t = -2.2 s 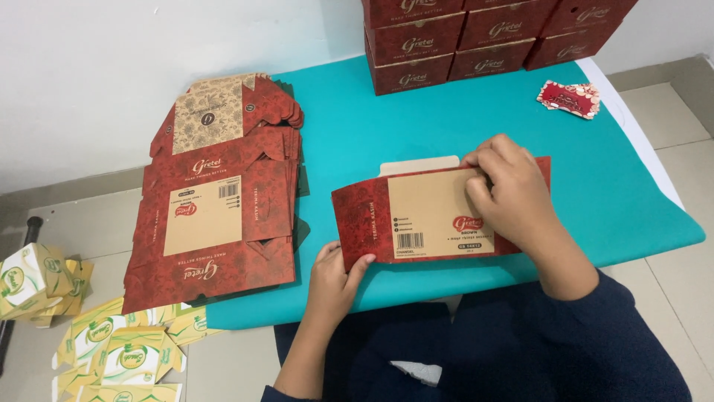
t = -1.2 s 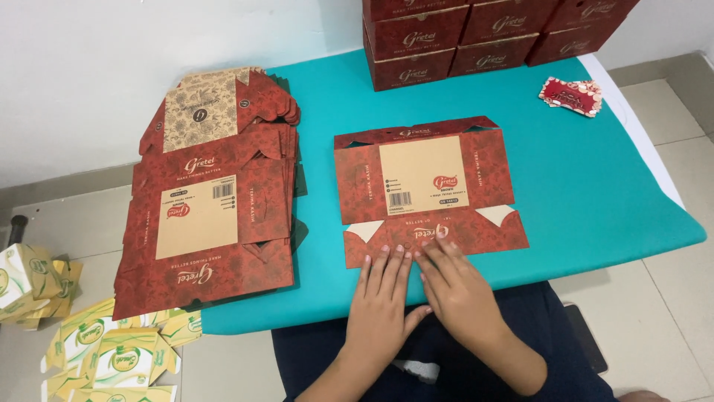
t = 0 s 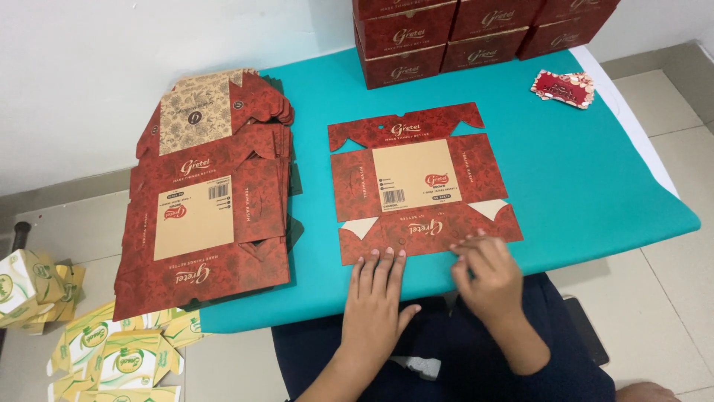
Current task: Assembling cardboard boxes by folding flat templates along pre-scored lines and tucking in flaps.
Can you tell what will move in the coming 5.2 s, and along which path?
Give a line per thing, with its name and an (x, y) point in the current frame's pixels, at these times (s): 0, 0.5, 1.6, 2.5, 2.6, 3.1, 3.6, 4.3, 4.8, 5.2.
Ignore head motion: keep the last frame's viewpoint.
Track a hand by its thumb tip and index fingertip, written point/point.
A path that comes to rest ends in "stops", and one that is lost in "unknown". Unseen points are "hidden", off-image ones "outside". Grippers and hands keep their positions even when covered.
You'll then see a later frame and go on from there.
red cardboard box template: (421, 184) (414, 184) (425, 184) (493, 180) (482, 183) (447, 193) (444, 200) (445, 199) (441, 197) (442, 194)
left hand: (421, 307)/(400, 252) (425, 313)/(402, 256) (425, 319)/(404, 258) (384, 277)/(374, 239) (375, 269)/(373, 231) (346, 281)/(352, 259) (350, 256)/(321, 224) (381, 291)/(355, 255) (411, 302)/(362, 249) (414, 314)/(371, 248)
right hand: (460, 258)/(453, 248) (507, 186)/(501, 180) (489, 134)/(487, 126) (438, 263)/(436, 245) (435, 265)/(431, 249) (393, 291)/(394, 265) (370, 284)/(366, 264) (374, 282)/(369, 253) (432, 294)/(426, 239) (439, 272)/(431, 248)

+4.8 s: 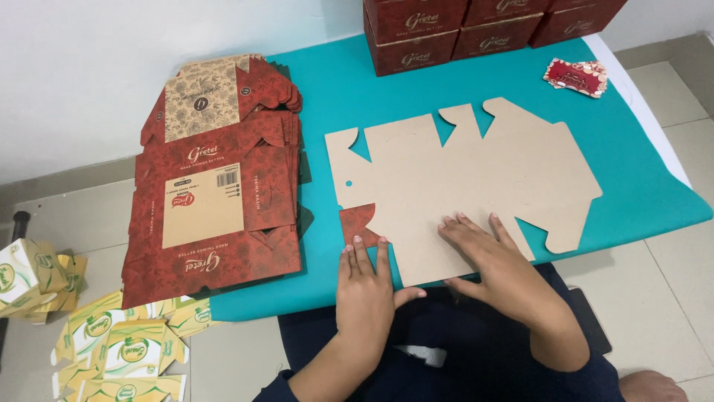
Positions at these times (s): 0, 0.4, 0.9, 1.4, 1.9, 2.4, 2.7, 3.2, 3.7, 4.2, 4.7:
red cardboard box template: (457, 188) (459, 185) (461, 186) (465, 184) (464, 183) (471, 181) (470, 180) (460, 185) (455, 183) stops
left hand: (425, 294)/(375, 241) (427, 306)/(384, 239) (439, 307)/(393, 239) (437, 308)/(394, 240) (432, 305)/(393, 238) (439, 297)/(397, 251) (494, 303)/(474, 233) (484, 294)/(463, 229) (492, 290)/(469, 229) (494, 294)/(467, 230) (483, 288)/(466, 231)
right hand: (447, 286)/(442, 230) (456, 264)/(448, 240) (431, 234)/(429, 218) (447, 247)/(446, 232) (424, 257)/(427, 236) (471, 243)/(469, 227) (471, 253)/(470, 227) (516, 245)/(512, 217) (489, 221)/(500, 191) (512, 240)/(511, 218) (476, 256)/(480, 228)

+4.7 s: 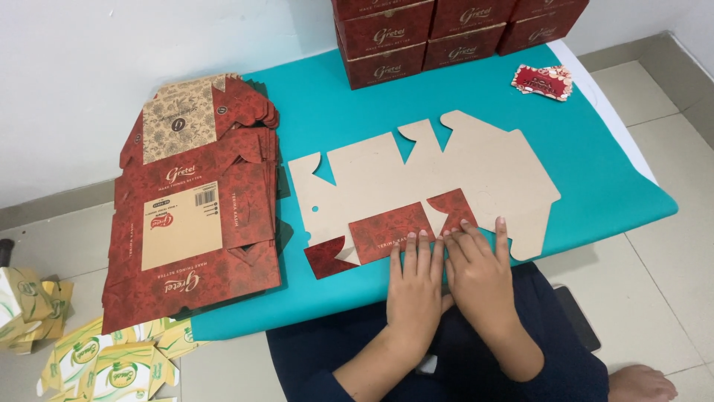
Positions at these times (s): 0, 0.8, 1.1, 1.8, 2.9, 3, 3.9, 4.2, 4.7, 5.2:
red cardboard box template: (422, 192) (423, 191) (423, 192) (424, 197) (426, 195) (426, 194) (430, 207) (431, 219) (460, 218) (436, 185)
left hand: (458, 292)/(436, 237) (488, 281)/(481, 224) (489, 278)/(477, 227) (493, 285)/(483, 230) (494, 282)/(482, 230) (497, 287)/(482, 230) (476, 296)/(475, 263) (454, 300)/(451, 282) (442, 289)/(446, 276) (395, 296)/(399, 262)
right hand: (446, 261)/(448, 234) (494, 261)/(488, 237) (527, 269)/(540, 235) (510, 220)/(523, 208) (565, 212)/(557, 211) (571, 213)/(561, 203) (566, 216)/(541, 195) (559, 263)/(551, 251) (581, 300)/(581, 294) (456, 293)/(452, 283)

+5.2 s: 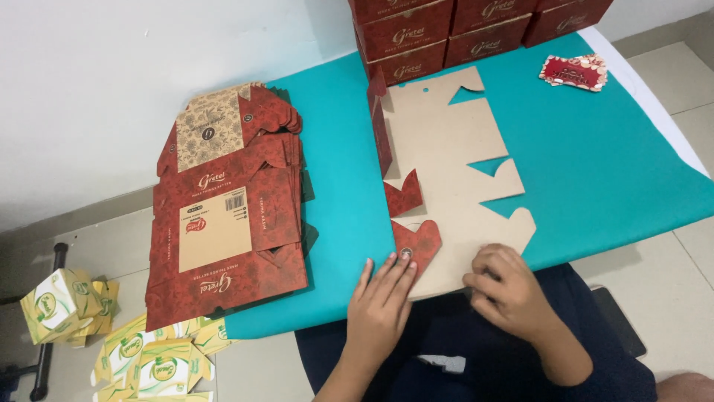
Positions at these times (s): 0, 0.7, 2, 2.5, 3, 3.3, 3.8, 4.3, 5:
red cardboard box template: (448, 184) (435, 186) (440, 190) (464, 193) stops
left hand: (411, 297)/(413, 263) (422, 298)/(422, 292) (423, 305)/(417, 307) (357, 254)/(343, 221) (357, 256)/(351, 235) (357, 258)/(353, 242) (370, 267)/(363, 250) (374, 282)/(369, 251) (378, 281)/(370, 254)
right hand: (473, 293)/(469, 283) (446, 299)/(440, 285) (496, 280)/(485, 250) (460, 286)/(454, 267) (401, 248)/(395, 219) (391, 236)/(394, 214) (385, 259)/(381, 234) (401, 248)/(399, 236) (403, 256)/(401, 242)

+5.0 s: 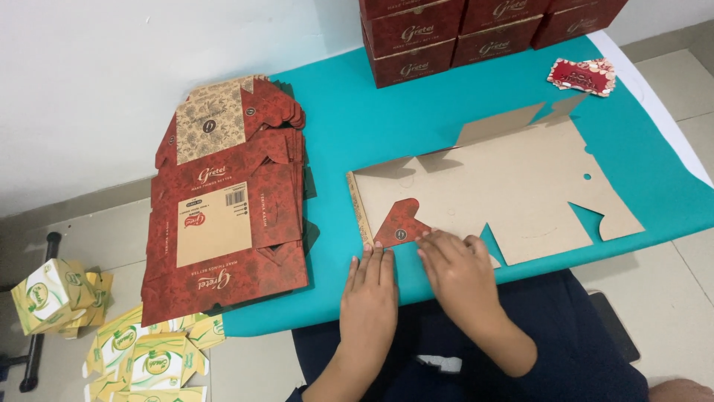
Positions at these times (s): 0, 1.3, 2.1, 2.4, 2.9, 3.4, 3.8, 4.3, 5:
red cardboard box template: (486, 190) (480, 195) (477, 195) (479, 195) (480, 194) (474, 200) stops
left hand: (392, 280)/(386, 252) (437, 261)/(432, 237) (438, 262)/(434, 236) (438, 262)/(434, 236) (446, 267)/(453, 238) (477, 281)/(457, 237) (485, 282)/(457, 240) (496, 292)/(470, 233) (499, 288)/(471, 233)
right hand: (420, 255)/(418, 241) (452, 228)/(472, 183) (453, 251)/(444, 235) (461, 254)/(450, 239) (469, 258)/(460, 245) (498, 286)/(491, 250) (508, 221)/(524, 194) (486, 248)/(482, 227) (503, 249)/(500, 231)

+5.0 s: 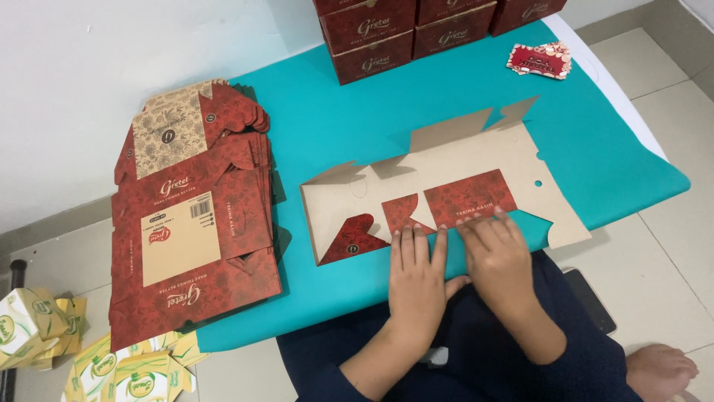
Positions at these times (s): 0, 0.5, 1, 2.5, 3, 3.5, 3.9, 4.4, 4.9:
red cardboard box template: (440, 190) (441, 189) (439, 187) (428, 185) (423, 185) (420, 189) (418, 190) stops
left hand: (469, 278)/(438, 225) (492, 277)/(484, 216) (535, 283)/(493, 205) (489, 172)/(475, 138) (467, 193)/(483, 172) (467, 199)/(480, 174) (469, 201)/(482, 172) (451, 199)/(461, 166) (390, 239)/(378, 217)
right hand: (470, 239)/(465, 221) (501, 254)/(489, 238) (566, 212)/(598, 172) (539, 195)/(539, 183) (506, 193)/(505, 174) (509, 190)/(510, 182) (494, 198)/(492, 186) (483, 202)/(472, 185) (488, 203)/(471, 187)

